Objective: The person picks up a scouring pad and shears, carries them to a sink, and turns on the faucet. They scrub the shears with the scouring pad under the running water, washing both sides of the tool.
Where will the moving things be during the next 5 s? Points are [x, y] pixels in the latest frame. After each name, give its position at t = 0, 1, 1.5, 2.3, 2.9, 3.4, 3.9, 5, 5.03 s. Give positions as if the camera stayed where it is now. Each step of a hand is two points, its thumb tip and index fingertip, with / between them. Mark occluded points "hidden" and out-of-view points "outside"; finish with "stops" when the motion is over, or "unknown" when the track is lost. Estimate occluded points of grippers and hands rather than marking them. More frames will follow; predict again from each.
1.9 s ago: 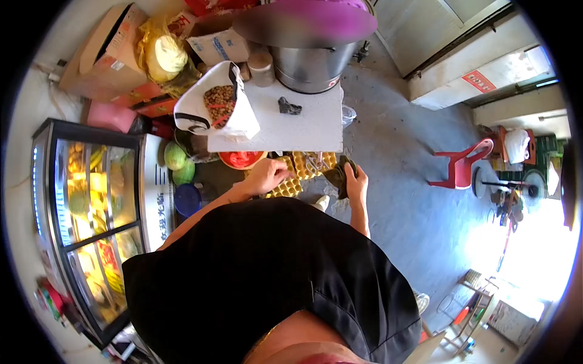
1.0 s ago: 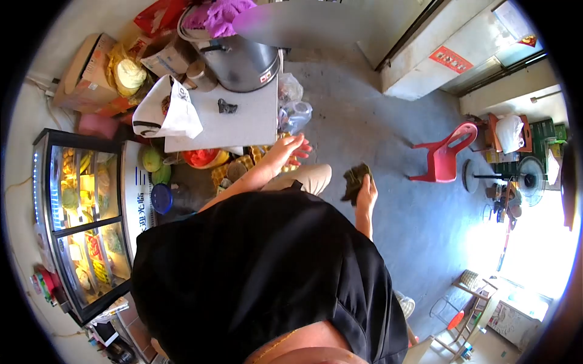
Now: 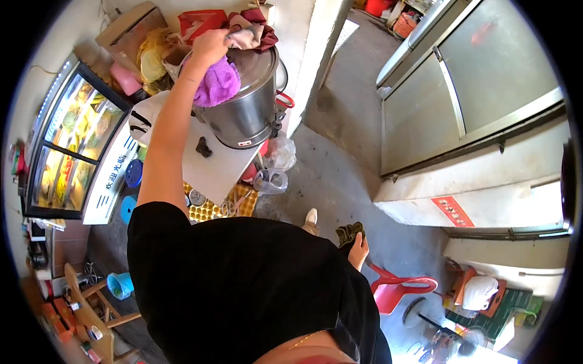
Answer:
dark green rag: [349, 235] [370, 159] [344, 147] [233, 137] [242, 136] [225, 179] [281, 168] [322, 197] [322, 197]
steel wool scouring pad: [203, 147] [203, 147] [203, 147] [203, 147] [203, 147] [203, 147] [203, 147] [278, 187] [282, 188]
left hand: [233, 48]/[230, 36] [232, 47]/[218, 37] [233, 87]/[215, 62] [233, 139]/[239, 131] [226, 130]/[240, 125] [214, 177]/[222, 179] [286, 166]/[286, 168] [277, 191]/[273, 186] [282, 193]/[278, 188]
right hand: [361, 231]/[357, 229] [377, 150]/[373, 151] [348, 135]/[342, 139] [321, 139]/[313, 134] [345, 164]/[341, 165] [342, 162]/[338, 163] [284, 165]/[285, 160] [302, 187]/[303, 187] [301, 189]/[302, 189]

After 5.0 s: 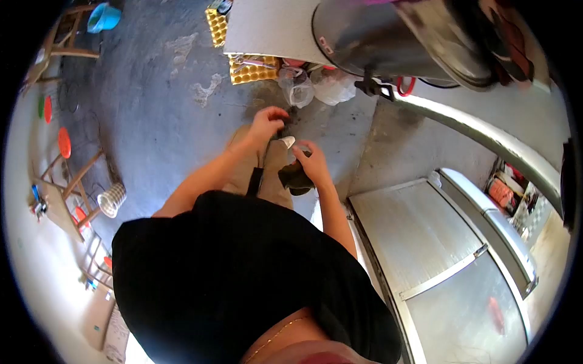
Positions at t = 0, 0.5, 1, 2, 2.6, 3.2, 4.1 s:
dark green rag: [295, 177] [280, 166] [277, 163] [274, 161] [269, 171] [277, 195] [270, 199]
steel wool scouring pad: [288, 118] [288, 143] [287, 144] [284, 144] [280, 147] [299, 176] [294, 179]
pink-handled peeler tool: [255, 63] [255, 63] [255, 63] [250, 49] [208, 98] [288, 16] [278, 18]
gray-handled shears: [247, 59] [247, 59] [247, 59] hidden [218, 98] [297, 18] [290, 22]
left hand: [281, 122]/[285, 113] [273, 125]/[277, 117] [245, 68]/[247, 61] [246, 58]/[245, 58] [219, 110]/[213, 103] [287, 31]/[299, 12] [274, 32]/[272, 19]
right hand: [295, 147]/[297, 145] [283, 147]/[282, 149] [282, 149]/[284, 149] [280, 150]/[280, 149] [272, 154]/[274, 153] [288, 182]/[288, 179] [281, 185]/[282, 181]

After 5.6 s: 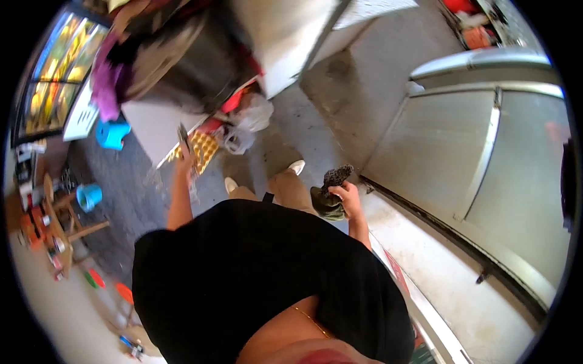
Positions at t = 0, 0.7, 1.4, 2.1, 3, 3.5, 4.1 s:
dark green rag: [327, 204] [424, 103] [460, 49] outside outside stops
steel wool scouring pad: [337, 177] [437, 85] [462, 36] outside outside hidden outside
pink-handled peeler tool: [183, 142] [402, 50] [438, 4] outside hidden hidden hidden
gray-handled shears: [189, 148] [412, 54] [445, 7] outside outside hidden hidden
left hand: [194, 150]/[193, 154] [411, 64]/[405, 57] [449, 14]/[439, 9] outside outside unknown
right hand: [332, 186]/[330, 183] [435, 87]/[431, 84] [461, 36]/[458, 35] outside outside unknown

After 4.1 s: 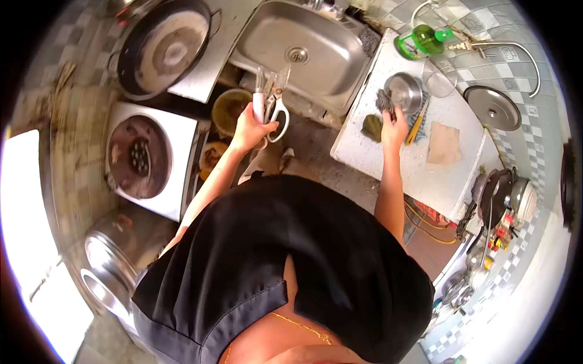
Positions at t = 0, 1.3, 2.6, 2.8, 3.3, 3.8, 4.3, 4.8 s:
steel wool scouring pad: [385, 102] [350, 22] [314, 44] [318, 39] [318, 40] [318, 41] [318, 42] [309, 40]
pink-handled peeler tool: [259, 102] [303, 51] [304, 54] [302, 52] [296, 56] [299, 56] stops
gray-handled shears: [277, 103] [314, 73] stops
slim metal peeler: [270, 86] [293, 52] stops
left hand: [276, 120]/[262, 104] [311, 54]/[306, 60] [302, 56]/[300, 59] [301, 54]/[299, 57] [296, 46]/[301, 54] [285, 43]/[304, 55] [289, 42]/[312, 50] [289, 46]/[306, 55]
right hand: [386, 108]/[389, 104] [341, 10]/[342, 15] [307, 42]/[307, 41] [314, 36]/[314, 35] [298, 42]/[298, 40] [299, 43]/[299, 41] [308, 44]/[310, 42] [306, 39]/[307, 37]

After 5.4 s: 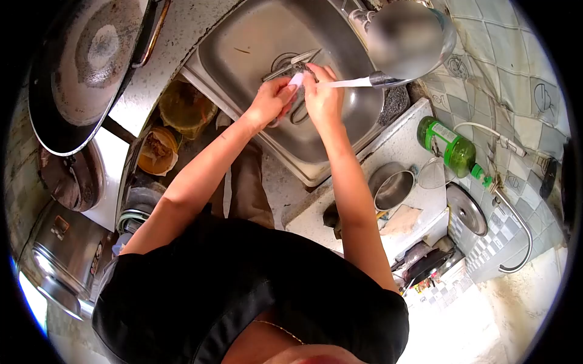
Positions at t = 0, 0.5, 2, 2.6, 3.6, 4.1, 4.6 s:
steel wool scouring pad: [308, 70] [317, 61] [331, 58] [320, 65] [318, 74] [316, 79] [311, 80]
pink-handled peeler tool: [295, 83] [296, 81] [307, 88] [301, 85] [304, 87] [301, 88] [298, 88]
left hand: [296, 86]/[300, 93] [293, 87]/[293, 82] [305, 82]/[306, 98] [304, 76]/[304, 94] [299, 67]/[318, 72] [302, 78]/[311, 91] [300, 72]/[312, 90]
right hand: [314, 68]/[316, 62] [317, 58]/[320, 50] [323, 57]/[331, 57] [320, 55]/[327, 57] [308, 76]/[315, 70] [311, 73]/[318, 68] [315, 70]/[321, 66]

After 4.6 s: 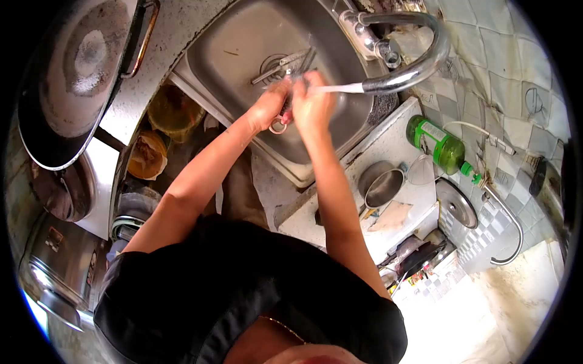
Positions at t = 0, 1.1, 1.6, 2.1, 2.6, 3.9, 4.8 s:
steel wool scouring pad: [301, 83] [332, 64] [329, 58] [322, 67] [304, 90] [306, 103] [322, 107]
pink-handled peeler tool: [288, 91] [297, 82] [302, 87] [302, 84] [294, 76] [283, 54] [280, 54]
left hand: [290, 75]/[302, 93] [293, 75]/[301, 91] [305, 79]/[306, 101] [296, 72]/[305, 100] [288, 65]/[303, 75] [272, 46]/[294, 60] [268, 44]/[289, 62]
right hand: [305, 73]/[311, 69] [326, 58]/[332, 51] [321, 57]/[327, 52] [320, 58]/[326, 55] [296, 90]/[302, 86] [306, 90]/[310, 88] [312, 101]/[320, 97]

